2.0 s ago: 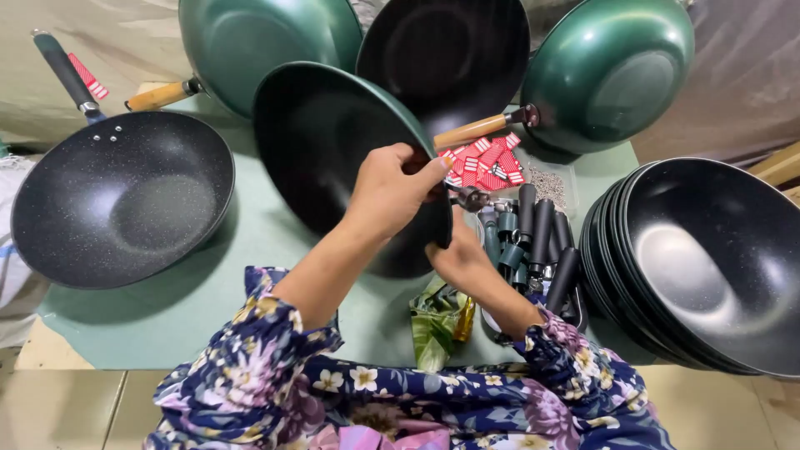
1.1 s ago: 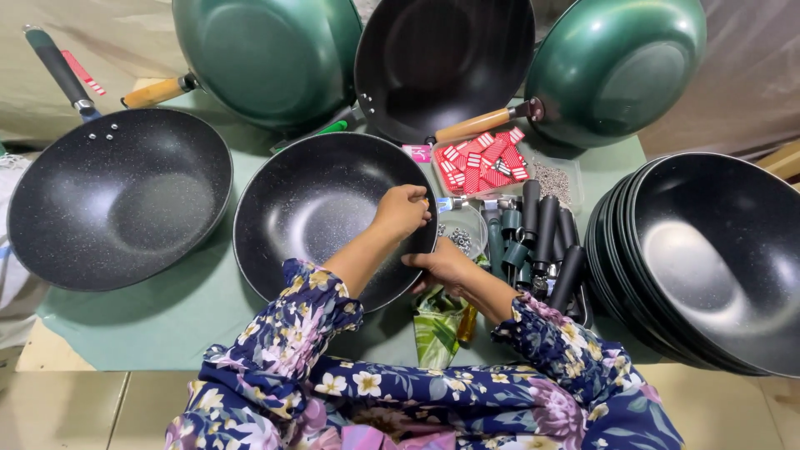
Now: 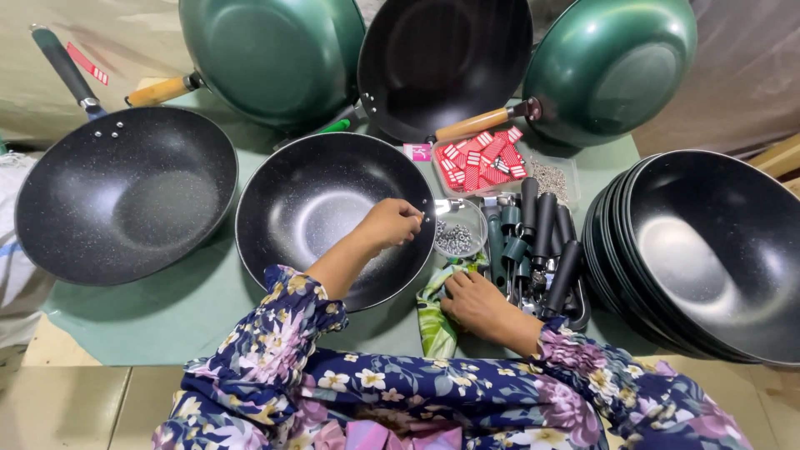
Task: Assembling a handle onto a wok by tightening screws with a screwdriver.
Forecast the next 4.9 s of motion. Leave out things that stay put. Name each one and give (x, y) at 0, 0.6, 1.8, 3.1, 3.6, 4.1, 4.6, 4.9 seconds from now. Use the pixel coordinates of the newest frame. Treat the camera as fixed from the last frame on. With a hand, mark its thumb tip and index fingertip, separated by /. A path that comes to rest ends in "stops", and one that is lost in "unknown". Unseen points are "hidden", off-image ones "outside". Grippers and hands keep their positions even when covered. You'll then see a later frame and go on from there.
yellow-handled screwdriver: (456, 290) (442, 269) (376, 211) stops
left hand: (416, 226)/(420, 223) (420, 218)/(422, 229) (369, 222)/(362, 213) (368, 224)/(364, 213) (369, 225)/(365, 213) (366, 220)/(358, 207) stops
right hand: (452, 311)/(450, 302) (442, 280)/(431, 260) (434, 197)/(432, 191) stops

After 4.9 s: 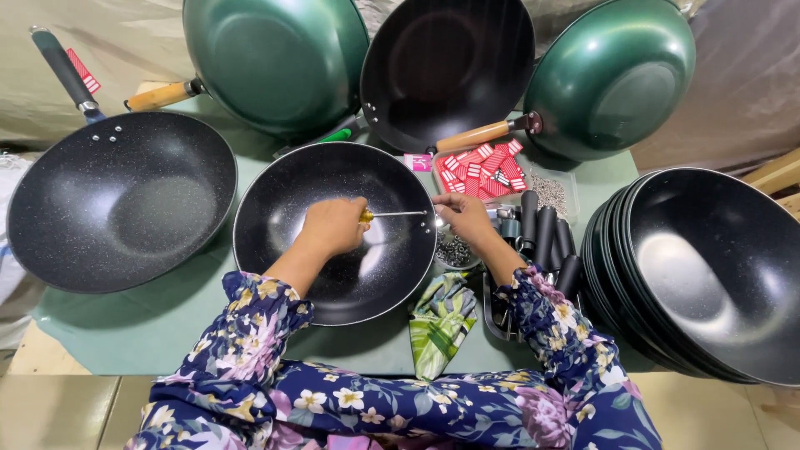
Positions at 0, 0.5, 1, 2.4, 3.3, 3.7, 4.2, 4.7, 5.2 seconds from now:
left hand: (365, 225)/(359, 212) (363, 225)/(358, 211) (359, 226)/(358, 212) (368, 223)/(357, 213) (363, 228)/(353, 216) (361, 236)/(353, 223) (363, 238)/(356, 225) (365, 238)/(355, 230) (363, 237)/(359, 221)
right hand: (439, 210)/(433, 200) (438, 209)/(432, 200) (439, 209)/(432, 201) (439, 209)/(431, 200) (436, 208)/(434, 200) (430, 215)/(434, 212) (430, 221)/(434, 220) stops

